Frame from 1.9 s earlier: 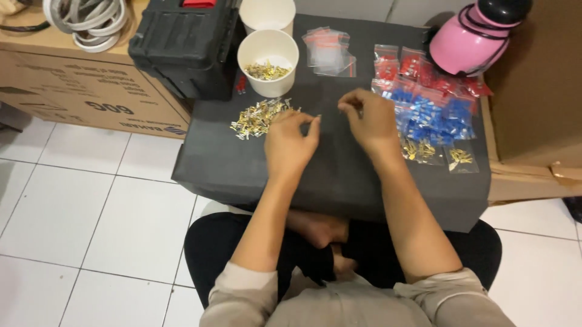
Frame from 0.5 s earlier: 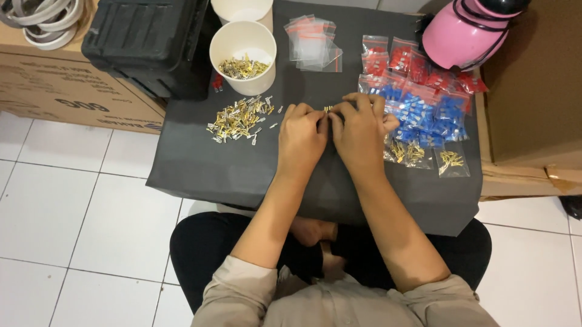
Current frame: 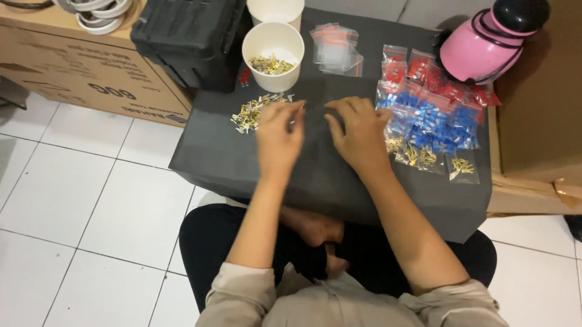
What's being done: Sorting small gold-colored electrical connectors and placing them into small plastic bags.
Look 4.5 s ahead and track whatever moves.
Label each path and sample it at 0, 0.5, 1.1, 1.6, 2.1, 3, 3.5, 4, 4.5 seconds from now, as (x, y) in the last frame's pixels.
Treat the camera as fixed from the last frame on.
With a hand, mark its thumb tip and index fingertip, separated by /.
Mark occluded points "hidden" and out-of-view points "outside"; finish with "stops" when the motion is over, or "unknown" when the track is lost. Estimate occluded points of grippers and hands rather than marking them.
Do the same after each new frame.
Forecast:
small gold connector: hidden hidden hidden (252, 116) (327, 127) (344, 122) (343, 122) (341, 125) (339, 117)
small gold connector: hidden hidden hidden (277, 98) (347, 126) (349, 124) (348, 123) (347, 133) (347, 133)
left hand: (300, 109)/(303, 104) (241, 112)/(241, 108) (253, 115)/(251, 113) (251, 115)/(250, 119) (326, 129)/(322, 133) (344, 129)/(341, 129) (342, 128)/(340, 121) (340, 130)/(340, 120) (340, 122)/(339, 112)
right hand: (328, 116)/(327, 109) (273, 109)/(271, 112) (268, 105)/(271, 106) (279, 99)/(279, 99) (351, 122)/(350, 123) (354, 127)/(359, 118) (352, 126)/(352, 123) (363, 134)/(358, 130) (369, 133)/(358, 122)

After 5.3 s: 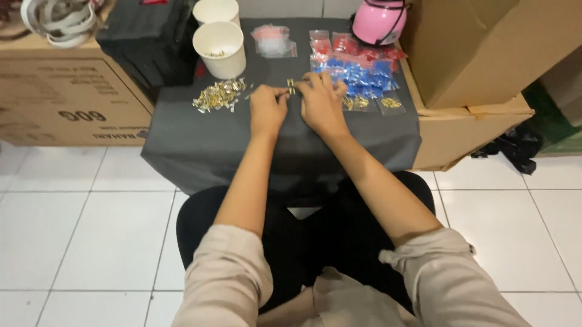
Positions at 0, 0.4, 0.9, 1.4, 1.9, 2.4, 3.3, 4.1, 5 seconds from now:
small gold connector: hidden hidden hidden hidden hidden hidden (186, 88) (264, 87) (286, 89)
small gold connector: hidden hidden hidden hidden hidden hidden (232, 71) (282, 70) (293, 95)
left hand: (285, 95)/(285, 91) (286, 97)/(285, 87) (284, 100)/(287, 94) (284, 94)/(284, 88) (207, 88)/(207, 84) (211, 96)/(208, 95) (194, 82)/(194, 89) (259, 89)/(260, 93) (284, 96)/(283, 94)
right hand: (308, 93)/(296, 89) (298, 102)/(297, 78) (298, 103)/(294, 90) (295, 102)/(294, 81) (266, 91)/(258, 79) (252, 76)/(251, 75) (241, 75)/(243, 80) (292, 73)/(291, 77) (300, 100)/(303, 97)

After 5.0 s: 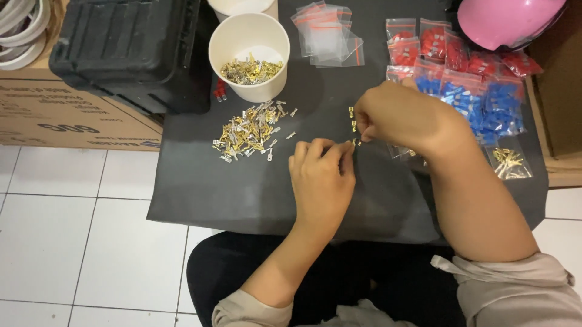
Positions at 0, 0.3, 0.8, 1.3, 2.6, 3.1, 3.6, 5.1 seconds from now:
small gold connector: hidden hidden hidden hidden hidden hidden (234, 135) (356, 163)
small gold connector: hidden hidden hidden hidden hidden hidden (256, 128) (355, 110)
left hand: (348, 150)/(348, 147) (350, 143)/(349, 144) (341, 149)/(339, 147) (226, 146)/(223, 139) (227, 138)/(224, 142) (229, 137)/(226, 136) (234, 138)/(229, 132) (350, 162)/(356, 158)
right hand: (365, 142)/(371, 138) (366, 140)/(371, 135) (343, 113)/(345, 106) (269, 133)/(251, 129) (253, 149)/(254, 143) (254, 140)/(255, 137) (261, 128)/(253, 125) (366, 123)/(359, 110)

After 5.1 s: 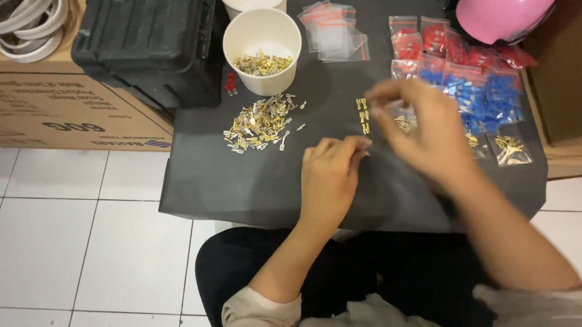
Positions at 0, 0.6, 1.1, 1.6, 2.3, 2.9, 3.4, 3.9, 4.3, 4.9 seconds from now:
small gold connector: (366, 152) (361, 143) (369, 140) stops
small gold connector: (367, 98) (374, 136) stops
small gold connector: hidden hidden hidden hidden hidden (248, 138) (258, 136) (364, 154) (370, 153) (367, 147)
small gold connector: hidden hidden hidden hidden hidden (258, 127) (264, 100) (381, 152) (374, 142) (371, 141)
left hand: (361, 151)/(367, 146) (379, 167)/(357, 146) (380, 168)/(364, 143) (271, 142)/(268, 133) (243, 148)/(239, 142) (249, 139)/(245, 134) (257, 137)/(256, 136) (365, 158)/(361, 165) (370, 163)/(364, 148) (366, 154)/(355, 138)
right hand: (378, 111)/(371, 98) (383, 142)/(380, 136) (383, 143)/(381, 142) (355, 143)/(351, 139) (259, 144)/(260, 139) (260, 130)/(259, 127) (269, 101)/(268, 99) (388, 151)/(385, 148) (384, 139)/(387, 132) (401, 149)/(394, 128)

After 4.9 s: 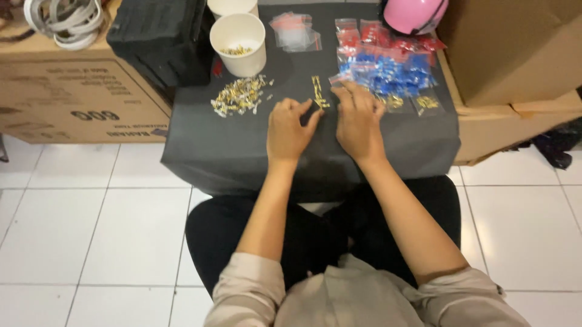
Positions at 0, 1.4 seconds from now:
right hand: (342, 105)/(334, 89) (332, 150)/(325, 125)

